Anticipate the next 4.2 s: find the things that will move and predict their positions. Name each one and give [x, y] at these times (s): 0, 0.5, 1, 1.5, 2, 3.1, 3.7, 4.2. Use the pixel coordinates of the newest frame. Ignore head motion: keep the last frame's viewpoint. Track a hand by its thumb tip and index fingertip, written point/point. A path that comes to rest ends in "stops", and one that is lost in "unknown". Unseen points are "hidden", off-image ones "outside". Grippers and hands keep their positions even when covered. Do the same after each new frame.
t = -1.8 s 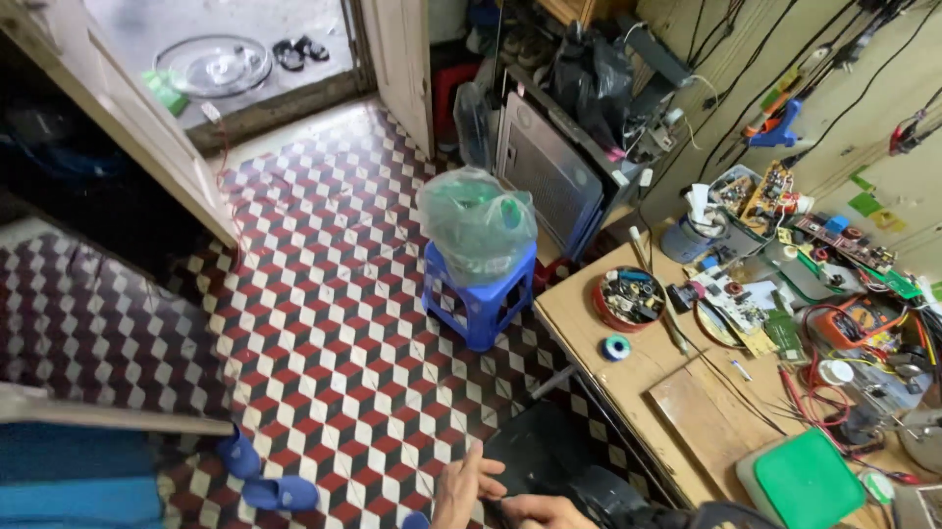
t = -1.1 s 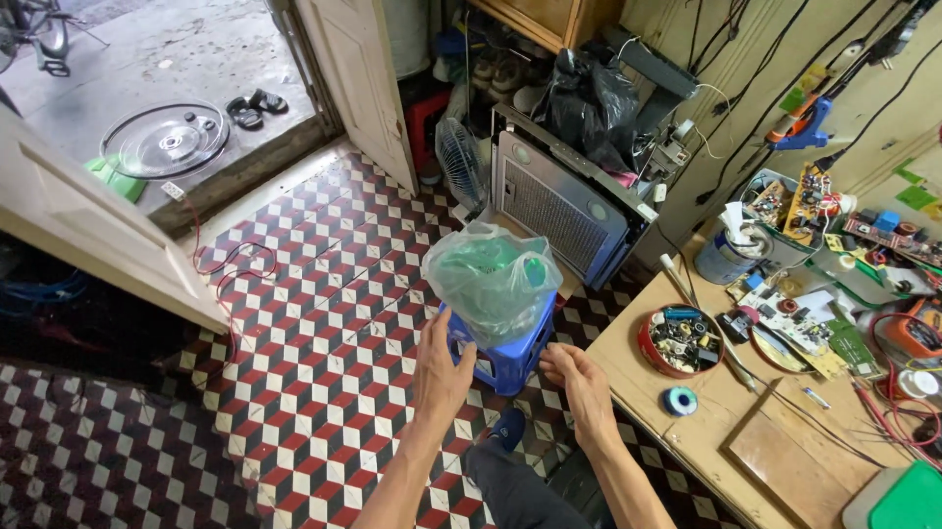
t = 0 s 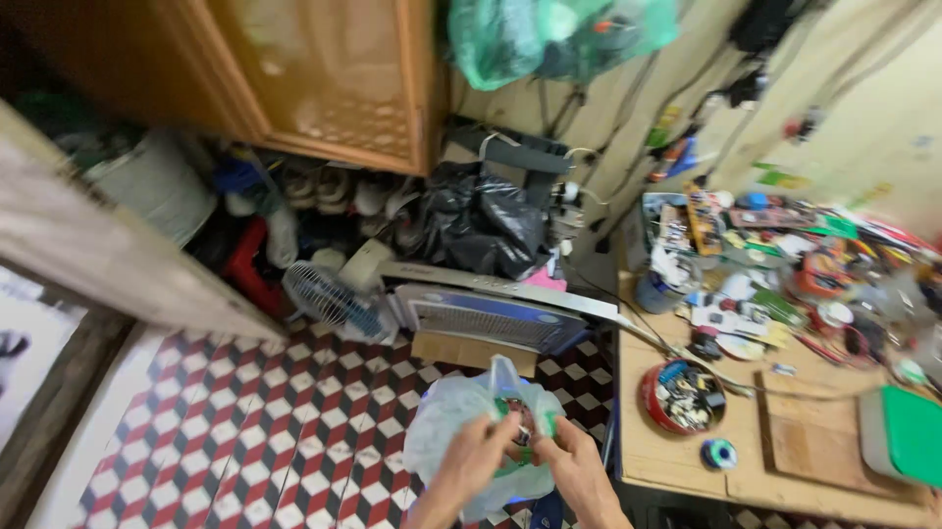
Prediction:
translucent green plastic bag with contents: [480, 438] [557, 419] [476, 448] [345, 481] [307, 347] [364, 260] [361, 277] [361, 277]
left hand: [507, 417]/[504, 434] [581, 390]/[596, 405] [541, 430]/[543, 434] [400, 461]/[381, 496] [284, 433]/[246, 378] [297, 395]/[296, 367] [377, 511]/[400, 493] outside
right hand: [538, 439]/[531, 434] [623, 498]/[650, 461] [537, 386]/[488, 384] [380, 435]/[376, 430] [332, 281]/[352, 286] [361, 295]/[395, 263] outside outside

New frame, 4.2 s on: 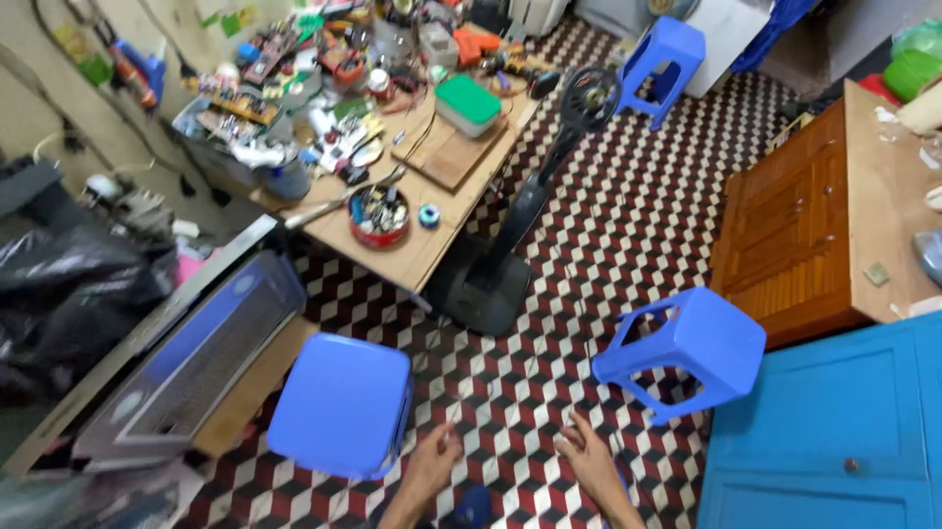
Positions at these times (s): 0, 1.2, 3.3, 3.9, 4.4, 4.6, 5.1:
black pedestal fan with exposed motor: [524, 210] [574, 183] [527, 270] [447, 217] [435, 191] [431, 185] [445, 183]
left hand: [457, 446]/[450, 420] [533, 242]/[531, 253] [495, 314]/[485, 313] [412, 251]/[403, 250] [405, 216]/[393, 220] [398, 208]/[387, 215] [416, 211]/[412, 222]
right hand: [564, 440]/[574, 411] [620, 147]/[624, 147] [620, 127]/[606, 145] [516, 85]/[509, 91] [482, 76]/[478, 88] [481, 70]/[478, 88] [483, 78]/[483, 98]

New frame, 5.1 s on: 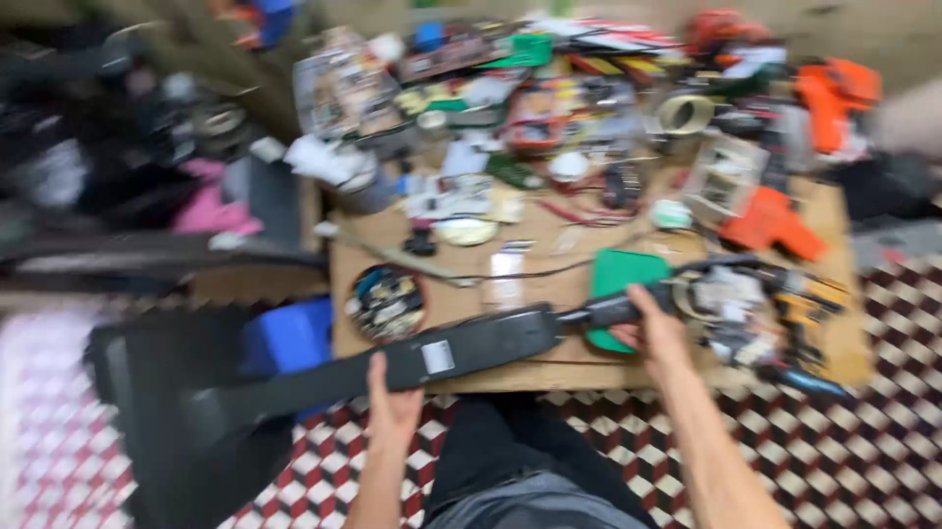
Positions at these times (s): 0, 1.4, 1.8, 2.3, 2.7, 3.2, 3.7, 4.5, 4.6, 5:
black pedestal fan with exposed motor: [471, 347] [477, 341] [471, 337] [479, 365] [487, 358] [487, 363] [487, 358] stops
left hand: [376, 363]/[388, 357] [349, 363]/[385, 349] [395, 369]/[409, 377] [655, 366]/[652, 311] [659, 336]/[664, 299] stops
right hand: [630, 290]/[620, 303] [639, 287]/[629, 296] [651, 347]/[656, 343] [757, 394]/[743, 379] [755, 385]/[733, 369] [773, 323]/[782, 326] [773, 269]/[762, 283] [752, 253]/[747, 284] [754, 253]/[748, 287] [773, 289]/[765, 291]

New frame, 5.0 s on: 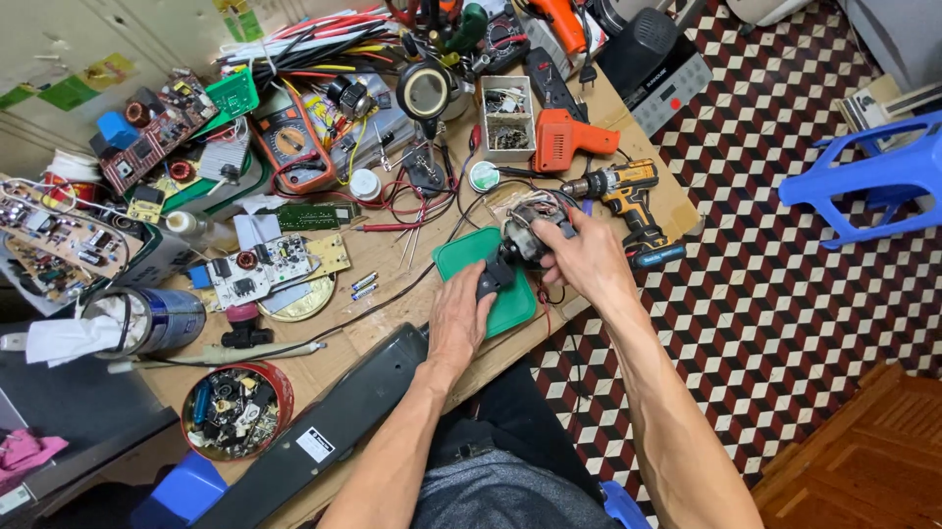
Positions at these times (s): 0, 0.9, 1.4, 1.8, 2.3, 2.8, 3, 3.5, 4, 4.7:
black pedestal fan with exposed motor: [349, 410] [348, 412] [350, 408] [356, 410] [366, 412] [372, 412] [373, 408] [377, 408] [376, 405] [379, 400]
left hand: [491, 297]/[480, 261] [495, 297]/[484, 262] [496, 293]/[484, 258] [497, 294]/[488, 257] [523, 281]/[513, 243] [528, 255]/[510, 250] [520, 252]/[511, 252] [532, 255]/[510, 236] [501, 262]/[499, 249] [505, 249]/[507, 240]
right hand: [537, 225]/[547, 217] [604, 288]/[607, 261] [605, 283]/[602, 260] [604, 284]/[601, 260] [606, 286]/[599, 263] [609, 289]/[602, 267] [610, 290]/[603, 267] [609, 288]/[601, 266] [611, 287]/[602, 266] [593, 300]/[612, 261]

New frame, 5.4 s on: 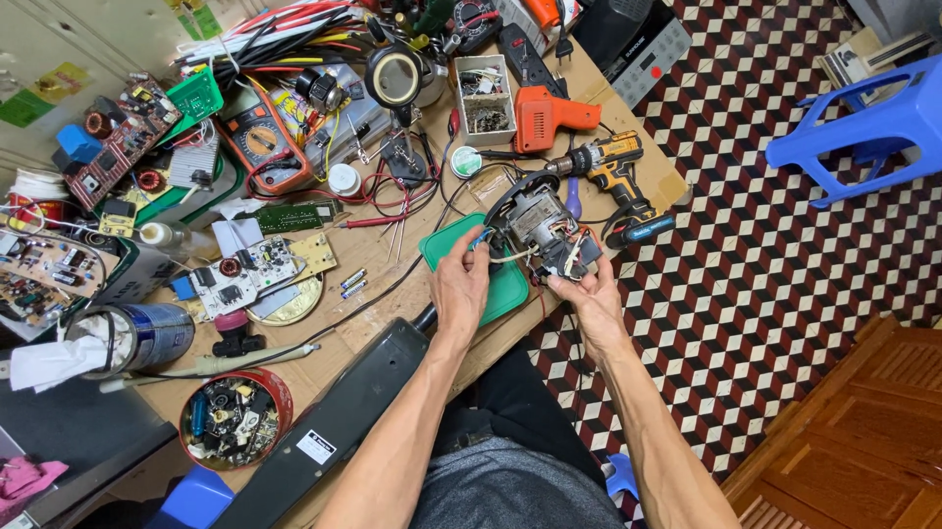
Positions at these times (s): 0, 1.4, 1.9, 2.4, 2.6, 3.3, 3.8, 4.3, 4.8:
black pedestal fan with exposed motor: [349, 408] [370, 416] [373, 391] stops
orange and black cordless drill: [618, 176] [618, 176] [613, 158] [635, 125] [651, 119] [671, 338] [511, 399] [485, 403] [469, 402]
left hand: [481, 246]/[479, 230] [516, 271]/[515, 263] [530, 274]/[526, 264] [558, 254]/[550, 243] [555, 258]/[548, 245] [561, 319]/[561, 307] [475, 408]/[497, 396] [457, 406]/[476, 388] [444, 404]/[462, 387]
right hand: [552, 282]/[585, 238] [568, 279]/[574, 261] [639, 177]/[634, 172] [628, 157]/[649, 131] [648, 151]/[667, 132] [641, 374]/[621, 360] [479, 446]/[480, 454] [492, 454]/[506, 440] [520, 263]/[526, 245]

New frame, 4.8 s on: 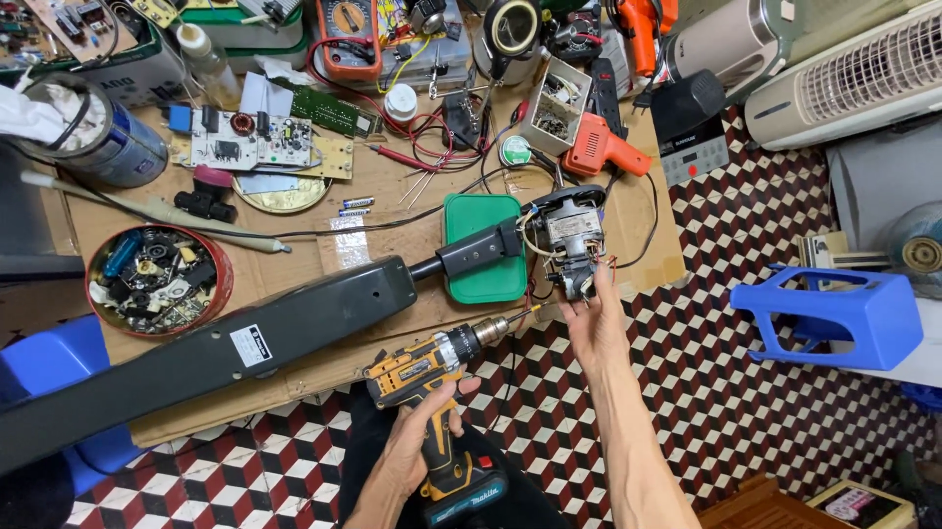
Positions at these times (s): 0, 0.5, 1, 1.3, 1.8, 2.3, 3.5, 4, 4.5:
orange and black cordless drill: [427, 397] [425, 382] [433, 380] stops
left hand: [449, 384]/[463, 374] [452, 371]/[464, 355] [460, 372]/[471, 360] [461, 371]/[473, 366] [459, 371]/[472, 364] [461, 367]/[477, 369] [462, 374]/[474, 371] [461, 373]/[474, 369] [463, 369]/[476, 360]
right hand: [604, 273]/[596, 262] [608, 264]/[584, 270] [560, 310]/[554, 298] [557, 307]/[552, 297] [557, 304]/[553, 295] [564, 310]/[561, 299] [567, 312]/[561, 301] [568, 313]/[560, 302] [579, 304]/[571, 298]

